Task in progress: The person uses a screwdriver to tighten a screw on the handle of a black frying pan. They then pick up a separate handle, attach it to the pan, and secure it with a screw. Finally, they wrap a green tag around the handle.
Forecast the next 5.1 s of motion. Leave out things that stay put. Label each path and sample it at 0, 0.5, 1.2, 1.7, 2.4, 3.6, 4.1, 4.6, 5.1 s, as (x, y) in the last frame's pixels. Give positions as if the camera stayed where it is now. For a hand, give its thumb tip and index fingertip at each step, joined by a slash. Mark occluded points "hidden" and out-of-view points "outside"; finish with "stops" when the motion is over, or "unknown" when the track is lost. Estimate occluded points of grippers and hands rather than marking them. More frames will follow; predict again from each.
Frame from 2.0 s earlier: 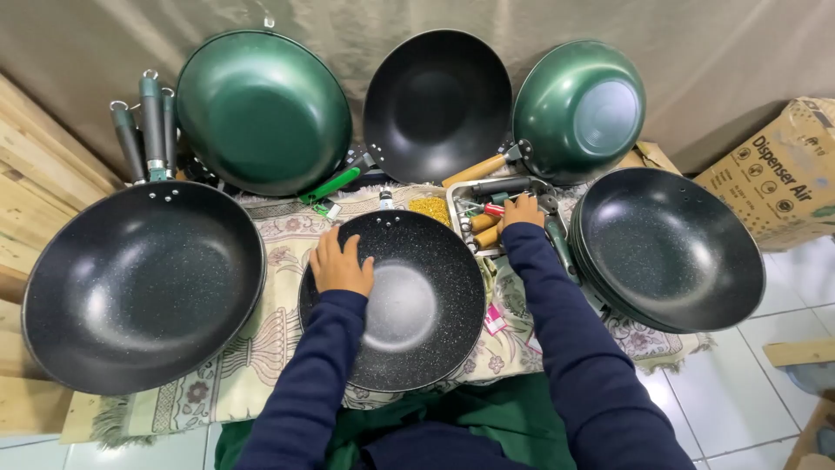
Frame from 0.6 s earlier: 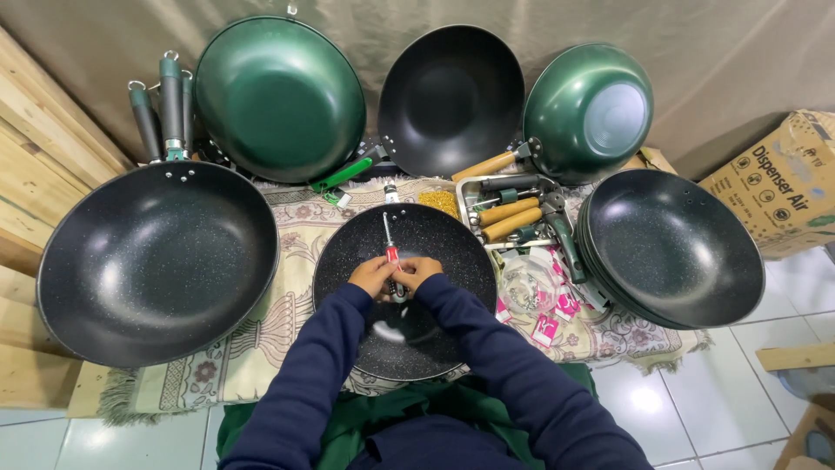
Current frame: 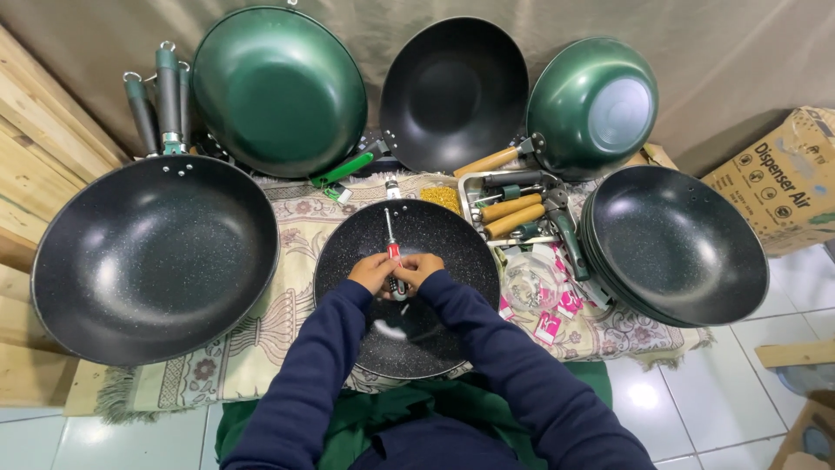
left hand: (400, 261)/(396, 262) (396, 257)/(392, 261) (405, 283)/(392, 249) (405, 279)/(390, 254) (406, 281)/(388, 255) (402, 276)/(387, 249) stops

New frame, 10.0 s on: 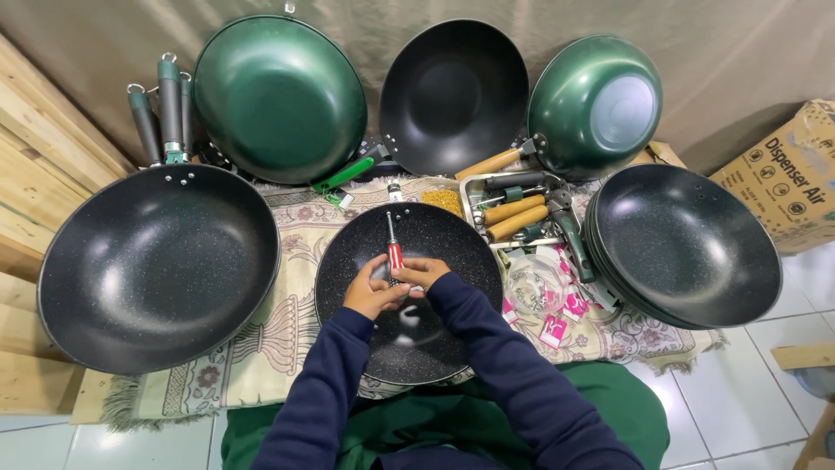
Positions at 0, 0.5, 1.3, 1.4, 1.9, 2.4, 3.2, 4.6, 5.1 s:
left hand: (404, 288)/(384, 258) (408, 280)/(389, 246) (427, 293)/(410, 254) (433, 294)/(412, 255) (421, 288)/(402, 250) (426, 291)/(405, 251) (423, 288)/(403, 251) (419, 288)/(399, 249) (419, 282)/(397, 247)
right hand: (392, 272)/(399, 263) (395, 268)/(400, 253) (403, 271)/(407, 263) (403, 267)/(407, 264) stops

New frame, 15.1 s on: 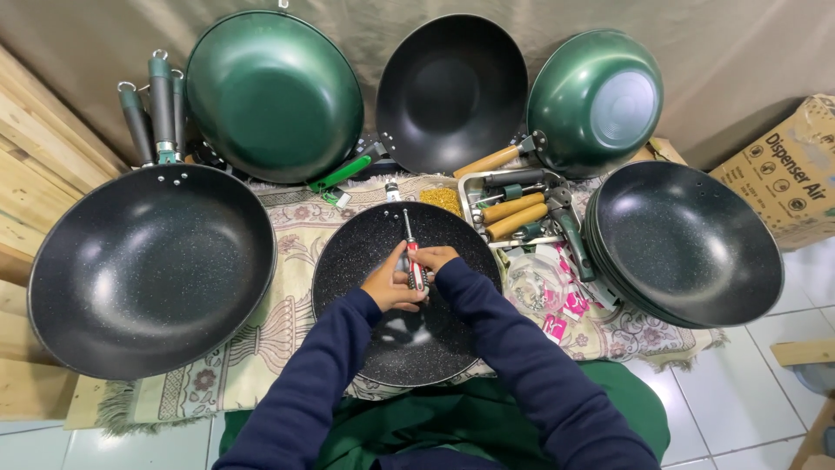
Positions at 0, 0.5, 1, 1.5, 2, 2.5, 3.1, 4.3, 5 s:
red and white striped screwdriver: (412, 253) (411, 253) (412, 252) (411, 254) (462, 225) (512, 193) stops
black speckled pan without handle: (406, 294) (406, 294) (406, 294) (406, 294) (406, 294) (406, 294) (400, 293) (377, 314) (371, 318)
left hand: (424, 298)/(402, 243) (423, 296)/(399, 244) (424, 290)/(398, 242) (426, 288)/(401, 242) (475, 248)/(453, 214) (432, 230)/(427, 203) (364, 213)/(363, 208) (432, 236)/(434, 230) (475, 217)/(482, 209)
right hand: (408, 256)/(414, 256) (409, 255)/(414, 257) (405, 259)/(412, 254) (405, 259)/(412, 254) (459, 224)/(462, 219) (490, 200)/(498, 195) (450, 231)/(452, 209) (468, 229)/(472, 223) (510, 215)/(510, 210)

